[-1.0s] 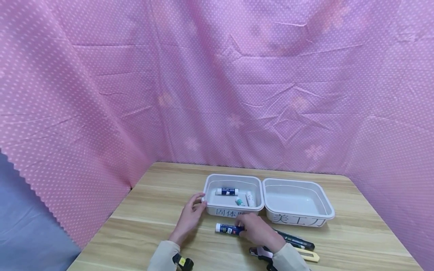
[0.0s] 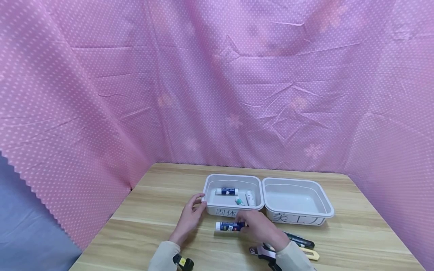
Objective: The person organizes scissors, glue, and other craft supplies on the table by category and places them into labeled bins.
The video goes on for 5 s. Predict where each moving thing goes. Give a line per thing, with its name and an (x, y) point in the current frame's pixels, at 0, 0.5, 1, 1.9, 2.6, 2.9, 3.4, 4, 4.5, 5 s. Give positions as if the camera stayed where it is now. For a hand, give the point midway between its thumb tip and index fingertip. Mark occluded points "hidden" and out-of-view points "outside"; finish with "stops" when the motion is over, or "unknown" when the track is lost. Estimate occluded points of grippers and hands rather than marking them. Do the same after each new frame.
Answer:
large dark blue glue stick: (231, 227) (232, 222) (232, 218) (239, 211) (246, 206) (248, 205) (250, 204) (251, 203) (250, 202) (238, 201)
right hand: (235, 228) (235, 223) (236, 219) (242, 212) (249, 209) (250, 208) (253, 205) (254, 204) (255, 202) (257, 201)

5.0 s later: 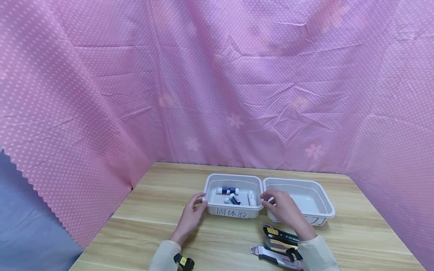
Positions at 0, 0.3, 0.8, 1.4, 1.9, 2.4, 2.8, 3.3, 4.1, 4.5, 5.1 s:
right hand: (258, 200) (259, 199) (272, 206) (289, 222) (298, 233) (299, 240) (298, 242) (300, 246) (299, 242) (297, 239) (295, 231)

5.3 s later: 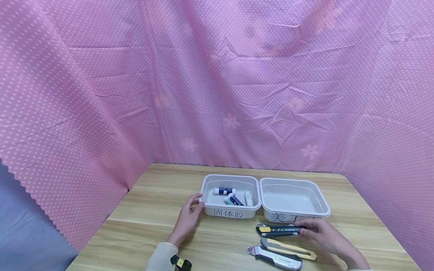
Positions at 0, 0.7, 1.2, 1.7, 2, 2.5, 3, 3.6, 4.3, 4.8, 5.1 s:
black utility knife with yellow slider: (281, 230) (279, 227) (279, 222) (280, 217) (280, 209) (282, 192) (283, 183) (287, 184) (287, 189) (287, 192) (286, 194)
right hand: (293, 228) (295, 220) (296, 214) (296, 208) (297, 201) (299, 188) (301, 181) (304, 183) (303, 187) (301, 189) (299, 190)

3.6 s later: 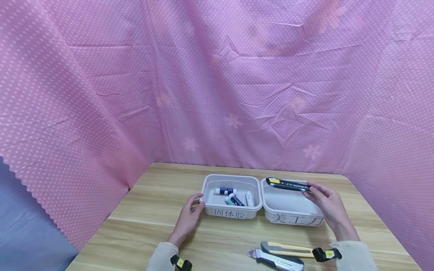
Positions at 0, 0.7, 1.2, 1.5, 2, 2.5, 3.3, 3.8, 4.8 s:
black utility knife with yellow slider: (288, 185) (289, 190) (289, 193) (288, 195) (288, 199) (287, 198) (289, 205) stops
right hand: (305, 184) (304, 188) (302, 190) (301, 191) (300, 192) (302, 191) (306, 189) (306, 189) (307, 217)

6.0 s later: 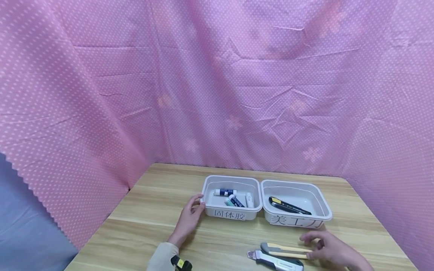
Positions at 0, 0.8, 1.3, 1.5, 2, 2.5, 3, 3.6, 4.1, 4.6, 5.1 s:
pale yellow utility knife with gray tip: (288, 251) (287, 250) (286, 250) (286, 249) (287, 245) (287, 236) (286, 230) (286, 219) (287, 203) (289, 189) (292, 185)
right hand: (301, 248) (300, 255) (299, 252) (298, 251) (298, 244) (298, 233) (297, 227) (298, 217) (298, 203) (299, 190) (301, 187)

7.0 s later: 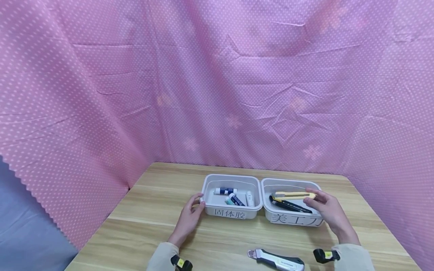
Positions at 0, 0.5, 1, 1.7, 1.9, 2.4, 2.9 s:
right hand: (302, 193) (305, 192) (305, 193) (296, 208) (290, 215) (285, 246) (285, 260)

